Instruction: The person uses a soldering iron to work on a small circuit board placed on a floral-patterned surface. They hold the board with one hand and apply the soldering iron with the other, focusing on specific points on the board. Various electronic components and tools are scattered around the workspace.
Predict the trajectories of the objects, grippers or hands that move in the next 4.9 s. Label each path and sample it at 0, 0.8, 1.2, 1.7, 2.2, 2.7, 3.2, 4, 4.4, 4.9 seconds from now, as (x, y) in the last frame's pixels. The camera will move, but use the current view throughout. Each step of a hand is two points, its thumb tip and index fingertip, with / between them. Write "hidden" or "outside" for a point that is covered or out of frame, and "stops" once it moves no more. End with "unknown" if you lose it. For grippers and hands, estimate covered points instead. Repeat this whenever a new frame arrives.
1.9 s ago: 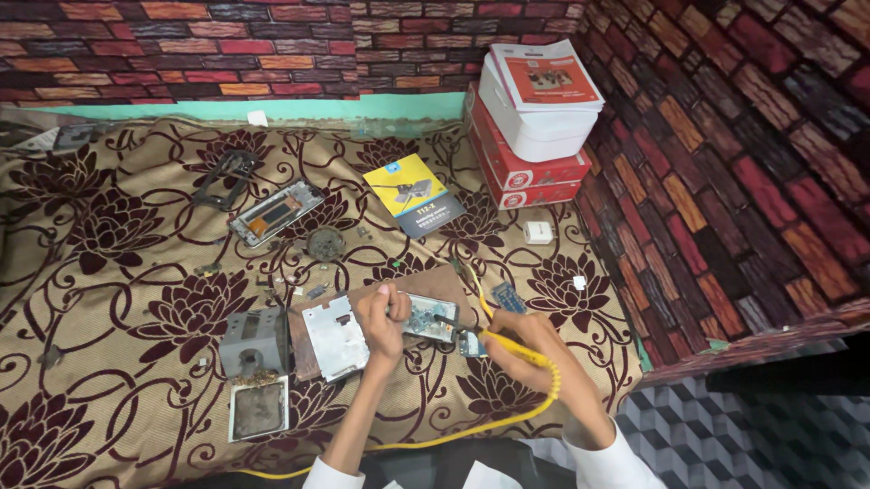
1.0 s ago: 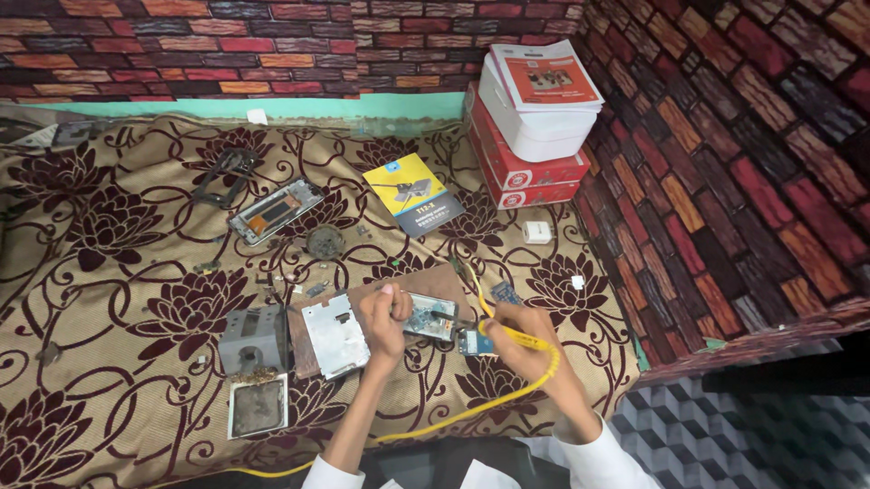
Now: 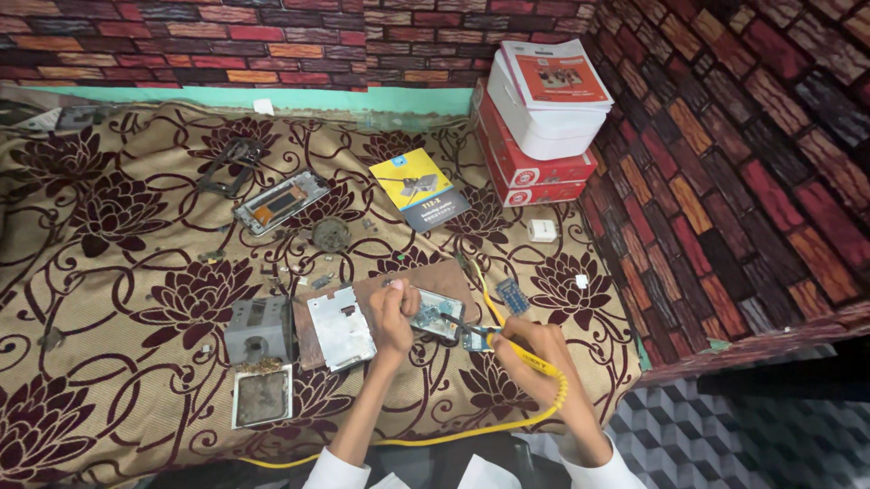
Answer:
yellow soldering iron: (506, 346) (504, 342) (503, 341) (499, 336) (493, 332) (498, 327) (497, 332) (493, 320) (493, 326) (504, 343)
left hand: (396, 282)/(399, 310) (391, 283)/(396, 310) (387, 281)/(391, 306) (385, 277)/(390, 304) (385, 270)/(388, 298) (386, 268)/(391, 294) (385, 270)/(390, 294) (383, 275)/(387, 299) (393, 280)/(394, 306) (390, 280)/(395, 305)
right hand: (496, 340)/(503, 348) (496, 340)/(504, 347) (494, 337)/(504, 343) (489, 332)/(498, 333) (480, 329)/(485, 328) (487, 325)/(495, 326) (487, 328)/(494, 333) (482, 315)/(486, 312) (481, 323)/(487, 323) (496, 338)/(500, 344)

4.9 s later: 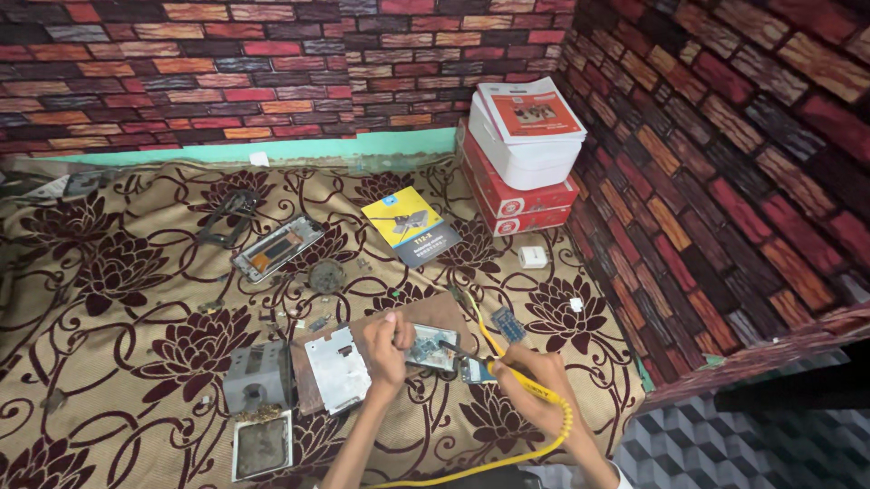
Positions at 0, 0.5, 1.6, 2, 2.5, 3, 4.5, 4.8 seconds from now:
yellow soldering iron: (506, 372) (491, 382) (486, 395) (419, 355) (380, 271) (378, 277) (397, 266) (400, 265)
opened phone with circuit board: (428, 346) (427, 348) (430, 344) (399, 331) (431, 348) stops
round dark metal tin: (326, 277) (326, 277) (326, 277) (326, 277) (326, 277) (340, 279) (353, 283) (361, 276)
left hand: (389, 316)/(395, 341) (390, 322)/(394, 348) (412, 330)/(417, 351) (424, 339)/(422, 335) (407, 327)/(413, 353) (400, 320)/(407, 350) stops
right hand: (497, 368)/(502, 374) (484, 380)/(489, 387) (470, 390)/(468, 386) (405, 349)/(416, 347) (367, 271)/(377, 269) (362, 284)/(362, 267) (386, 273)/(393, 269) (387, 272)/(393, 263)

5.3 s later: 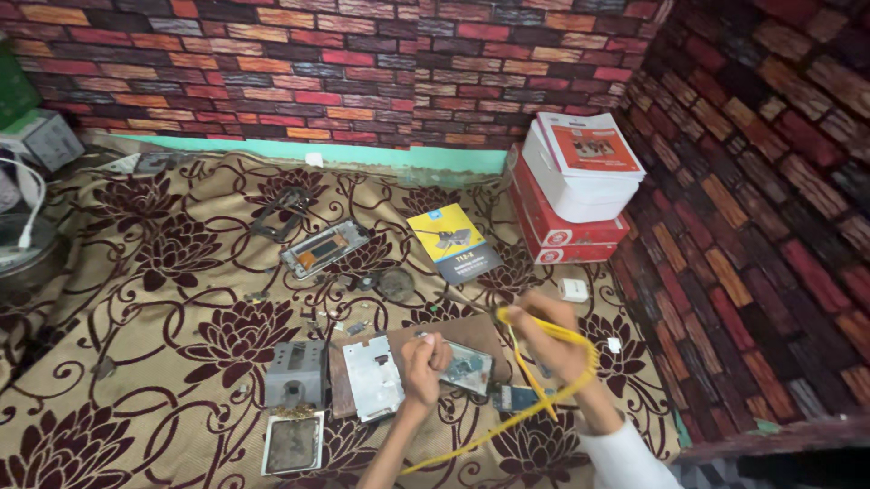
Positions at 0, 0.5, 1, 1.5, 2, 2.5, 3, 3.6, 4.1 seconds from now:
yellow soldering iron: (519, 319) (559, 423) (540, 426) (531, 430) (527, 432) (531, 438) (535, 434) (537, 441) (536, 430)
right hand: (513, 313)/(516, 325) (555, 414)/(552, 424) (534, 419)/(533, 424) (528, 424)/(527, 425) (522, 429)/(521, 429) (525, 432)/(523, 429) (529, 424)/(526, 430) (529, 435)/(528, 435) (534, 425)/(528, 430)

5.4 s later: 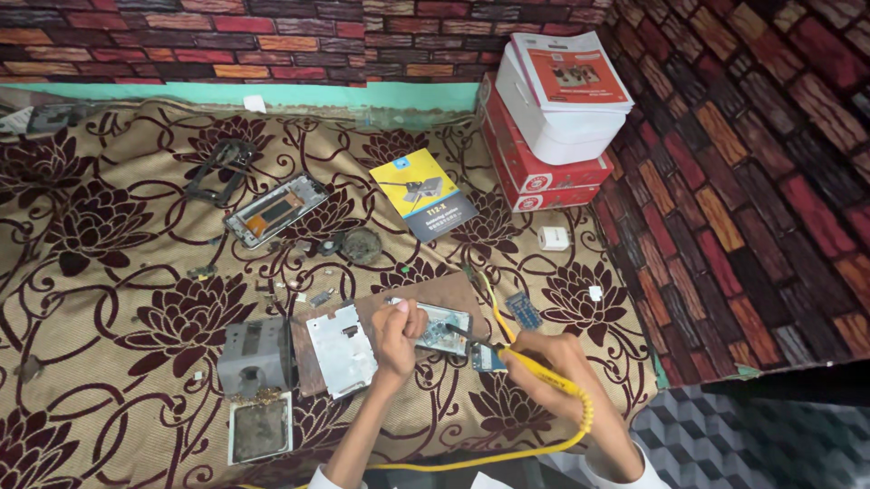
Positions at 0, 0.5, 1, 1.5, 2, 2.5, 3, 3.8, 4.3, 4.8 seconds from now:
yellow soldering iron: (517, 359) (540, 352) (528, 372) (519, 390) (505, 411) (518, 408) (515, 413) (511, 377) (509, 370) (516, 374)
right hand: (506, 361)/(512, 362) (534, 343)/(531, 357) (527, 369)/(521, 371) (512, 396)/(513, 385) (497, 411)/(502, 397) (509, 410)/(515, 397) (505, 412)/(510, 400) (503, 373)/(504, 369) (500, 367)/(507, 376) (506, 368)/(516, 381)

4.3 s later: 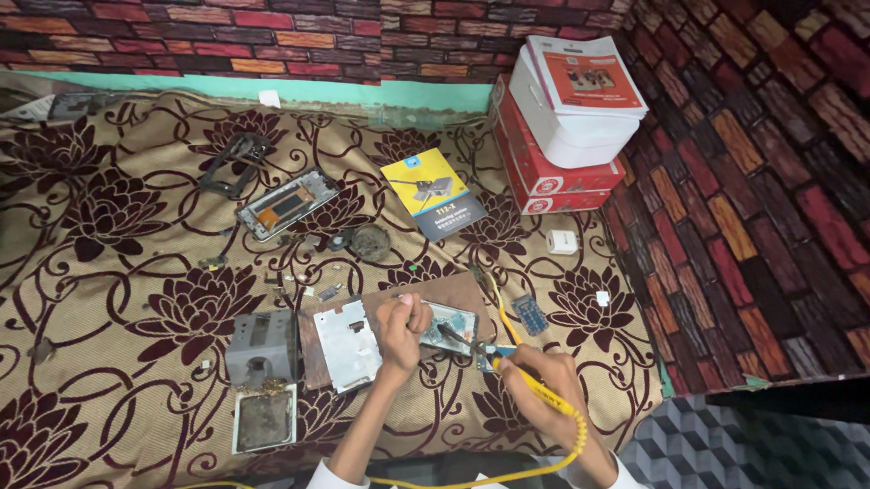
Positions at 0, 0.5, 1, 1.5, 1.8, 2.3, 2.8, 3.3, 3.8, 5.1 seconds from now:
yellow soldering iron: (513, 372) (519, 376) (511, 370) (510, 365) (508, 362) (507, 358) (505, 351) (502, 355) (501, 348) (500, 345)
right hand: (504, 368)/(510, 378) (510, 370)/(519, 384) (500, 365)/(509, 377) (498, 359)/(510, 371) (494, 357)/(505, 367) (493, 355)/(504, 362) (495, 346)/(503, 356) (491, 353)/(497, 359) (491, 344)/(501, 353) (487, 340)/(498, 346)

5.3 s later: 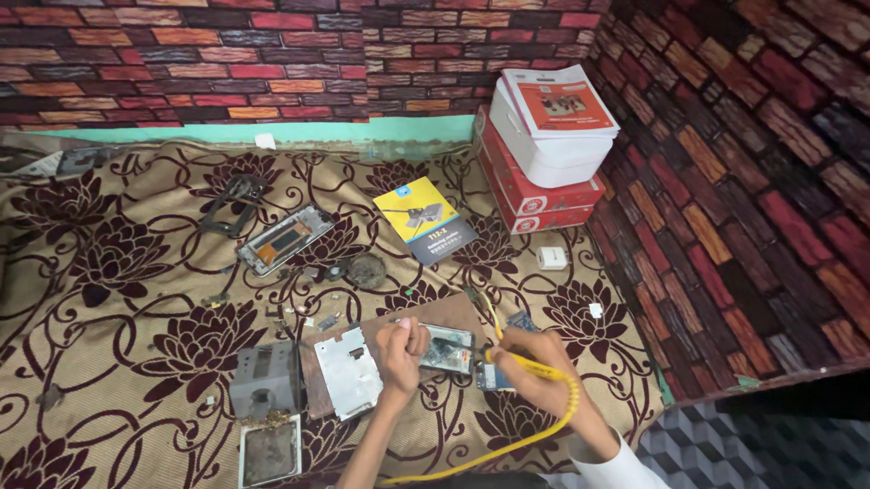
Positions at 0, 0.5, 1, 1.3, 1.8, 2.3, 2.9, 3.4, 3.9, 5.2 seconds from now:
yellow soldering iron: (506, 357) (509, 365) (508, 365) (504, 357) (500, 354) (486, 340) (496, 340) (519, 356) (501, 354) (514, 349)
right hand: (495, 355)/(503, 360) (500, 360)/(507, 368) (500, 362)/(509, 370) (496, 350)/(506, 357) (488, 349)/(501, 359) (472, 343)/(481, 336) (482, 337)/(490, 337) (507, 349)/(518, 357) (486, 350)/(498, 358) (507, 359)/(507, 346)

